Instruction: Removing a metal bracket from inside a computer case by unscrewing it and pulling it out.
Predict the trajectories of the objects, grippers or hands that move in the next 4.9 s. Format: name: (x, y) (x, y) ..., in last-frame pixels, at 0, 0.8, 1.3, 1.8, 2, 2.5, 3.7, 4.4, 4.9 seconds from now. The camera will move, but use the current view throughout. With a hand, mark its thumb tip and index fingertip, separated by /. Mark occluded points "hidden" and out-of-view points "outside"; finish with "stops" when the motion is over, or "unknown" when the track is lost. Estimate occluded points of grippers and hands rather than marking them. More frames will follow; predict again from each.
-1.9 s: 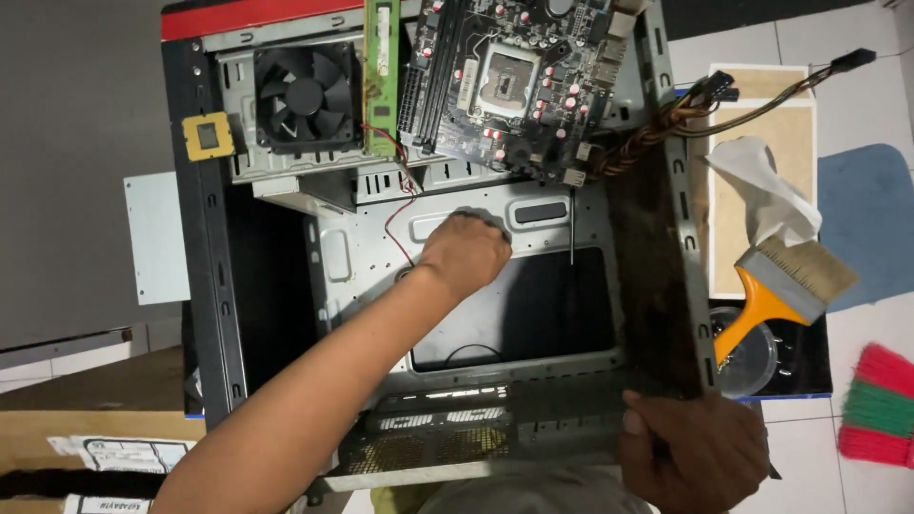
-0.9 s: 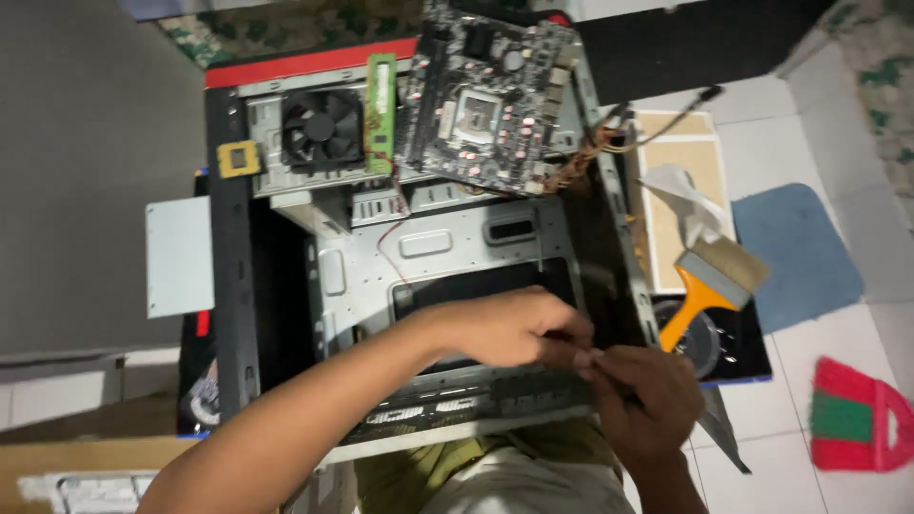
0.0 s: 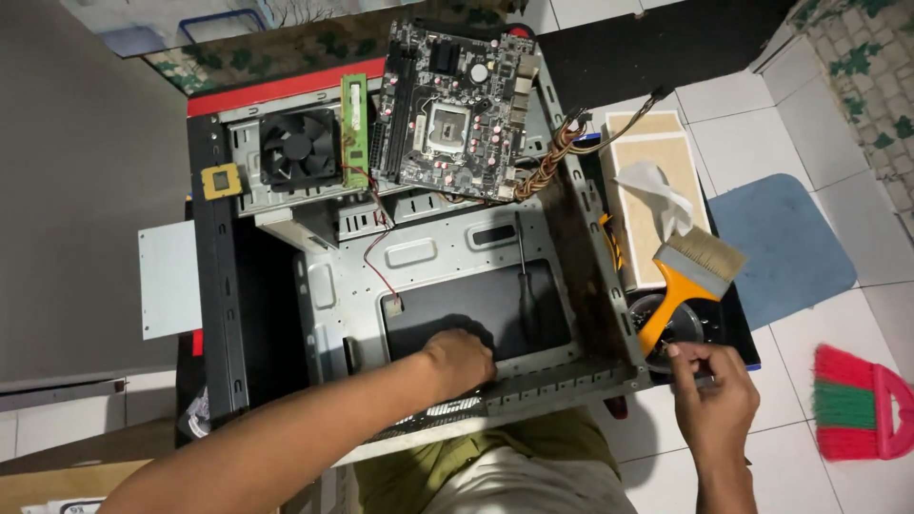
left hand: (453, 370)/(467, 382) (464, 368)/(462, 375) (426, 373)/(434, 381) (406, 402)/(405, 400) (405, 404)/(398, 402) (420, 399)/(409, 408) (422, 386)/(430, 388) stops
right hand: (675, 351)/(678, 351) (673, 351)/(678, 354) (671, 346)/(679, 343) (590, 409)/(592, 384) (588, 401)/(586, 387) (583, 397)/(579, 385) (574, 393)/(570, 387) stops

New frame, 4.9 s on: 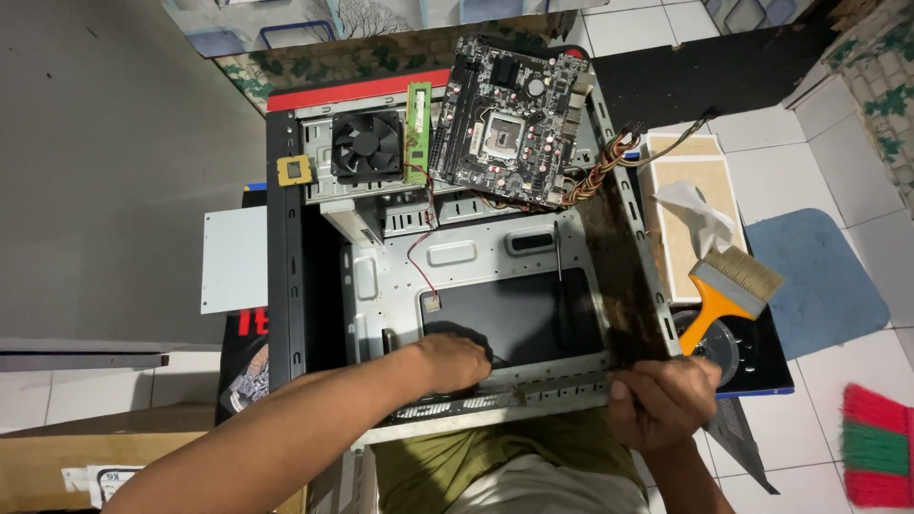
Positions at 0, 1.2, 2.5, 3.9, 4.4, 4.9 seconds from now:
left hand: (461, 371)/(461, 384) (464, 371)/(470, 377) (456, 364)/(468, 369) (599, 469)/(598, 474) (489, 383)/(494, 384) (483, 375)/(480, 367)
right hand: (621, 381)/(612, 378) (621, 380)/(615, 381) (621, 379)/(615, 380) (609, 466)/(601, 464) (742, 368)/(737, 365) (722, 412)/(714, 400)

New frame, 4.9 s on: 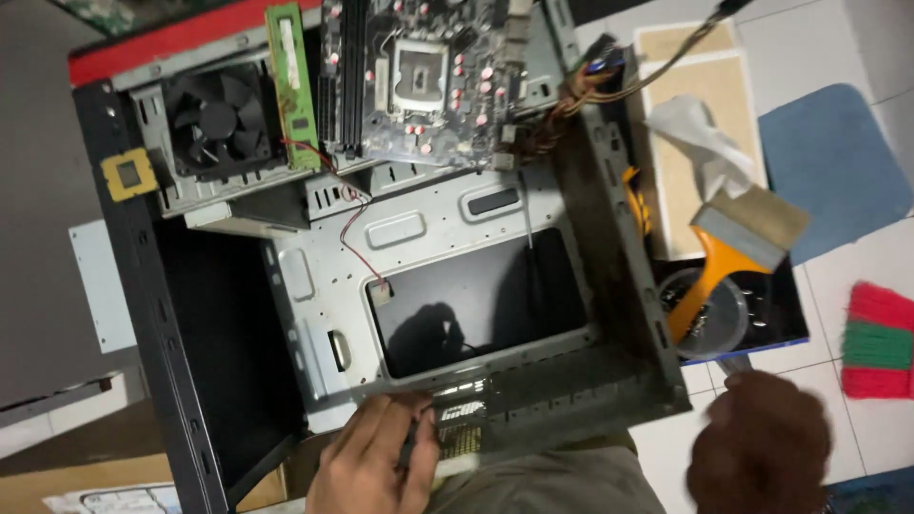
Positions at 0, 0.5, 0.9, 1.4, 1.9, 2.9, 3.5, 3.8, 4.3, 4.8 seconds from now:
left hand: (424, 419)/(422, 403) (422, 383)/(450, 368) (472, 370)/(473, 364) (476, 367)/(459, 365) (481, 362)/(493, 363) (485, 363)/(492, 367) (483, 368)/(482, 364) (474, 385)/(499, 373) (486, 368)/(506, 361) (489, 375)/(486, 370)
right hand: (722, 431)/(713, 415) (622, 417)/(614, 418) (620, 431)/(607, 420) (622, 429)/(612, 419) (621, 424)/(611, 419) (611, 420)/(601, 408) (609, 420)/(602, 403) (609, 422)/(602, 403) (609, 422)/(605, 407) (610, 416)/(606, 400)

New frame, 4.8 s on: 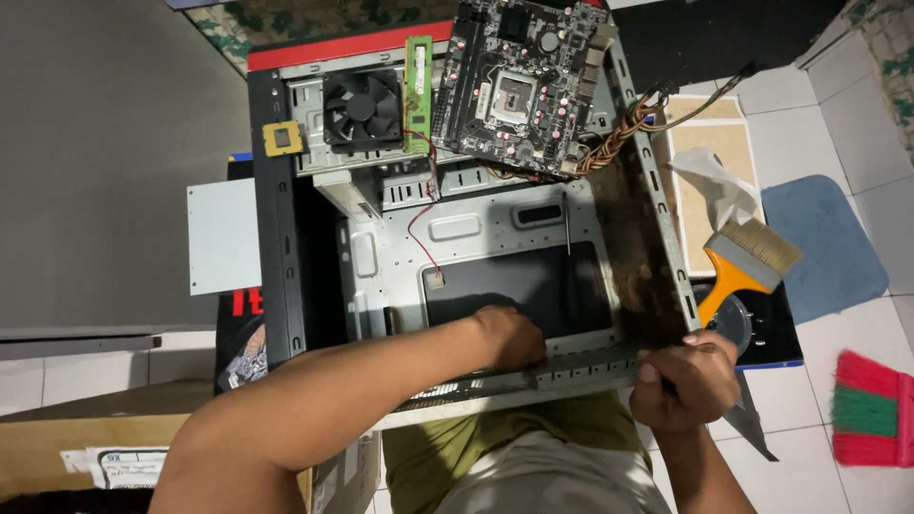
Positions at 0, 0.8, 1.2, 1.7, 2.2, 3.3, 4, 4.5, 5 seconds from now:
left hand: (527, 360)/(521, 360) (533, 365)/(531, 353) (528, 357)/(522, 354) (590, 336)/(558, 329) (587, 378)/(572, 376) (409, 241)/(419, 231) (408, 268)/(426, 263) (399, 259)/(402, 252) (390, 270)/(389, 272)
right hand: (652, 366)/(645, 361) (650, 354)/(645, 351) (651, 356)/(646, 352) (617, 358)/(638, 331) (623, 396)/(615, 387) (690, 339)/(698, 337) (611, 353)/(620, 344) (614, 357)/(618, 345) (620, 360)/(624, 350)

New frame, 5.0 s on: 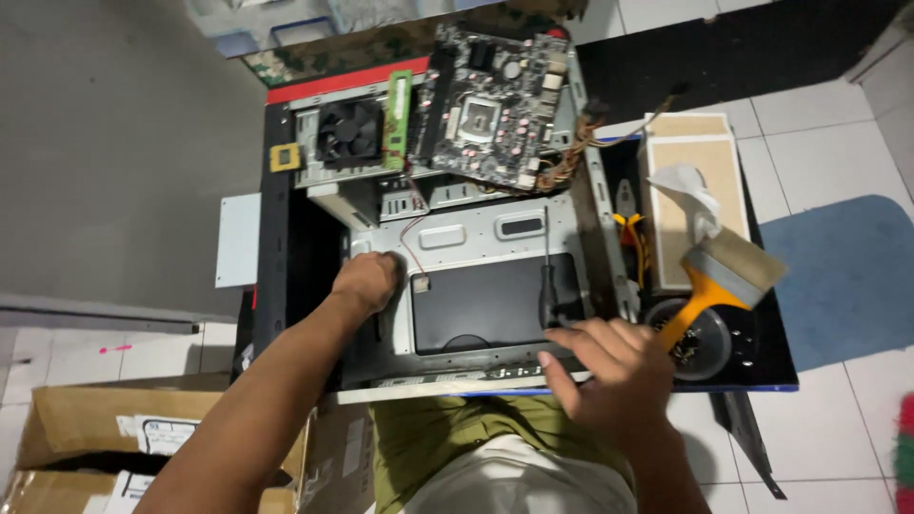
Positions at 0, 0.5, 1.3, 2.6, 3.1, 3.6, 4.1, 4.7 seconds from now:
printed optical disc: (244, 360) (244, 360) (244, 360) (200, 364) (179, 371) (177, 358) (179, 359) (188, 348)
left hand: (384, 271)/(387, 274) (378, 264)/(376, 266) (166, 355)/(145, 352) (208, 390)/(183, 364) (171, 380)/(172, 355) (181, 360)/(166, 352) (180, 356)/(174, 348) (191, 353)/(186, 336)
right hand: (541, 347)/(550, 339) (663, 300)/(660, 288) (573, 313)/(600, 288) (539, 334)/(560, 318) (544, 344)/(556, 300) (543, 344)/(553, 294) (538, 340)/(549, 299) (535, 342)/(550, 298)

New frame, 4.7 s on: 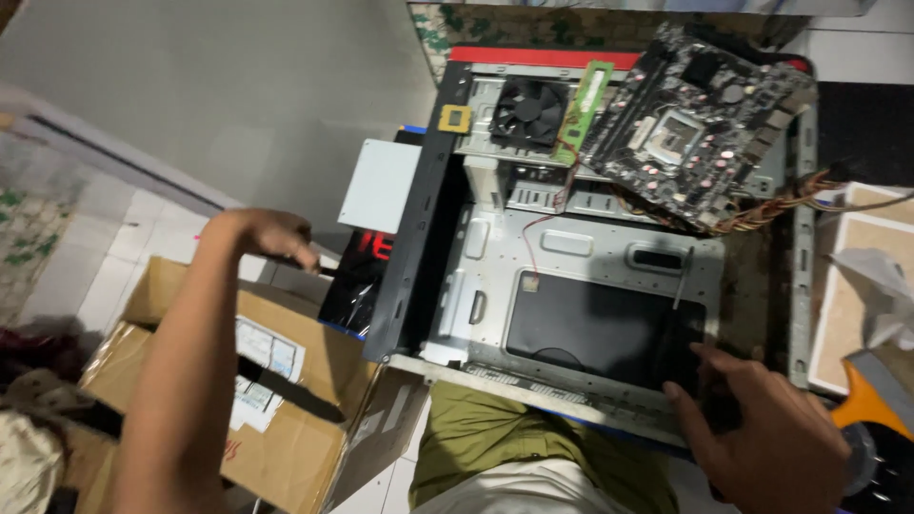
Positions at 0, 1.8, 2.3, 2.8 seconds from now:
paintbrush with orange handle: (875, 400) (901, 395) outside outside
printed optical disc: (311, 267) (363, 279) hidden hidden
left hand: (315, 274)/(307, 255) (367, 283)/(350, 290) unknown
right hand: (673, 386)/(701, 346) (792, 414)/(788, 400) (808, 428)/(807, 405) (822, 431)/(814, 412)

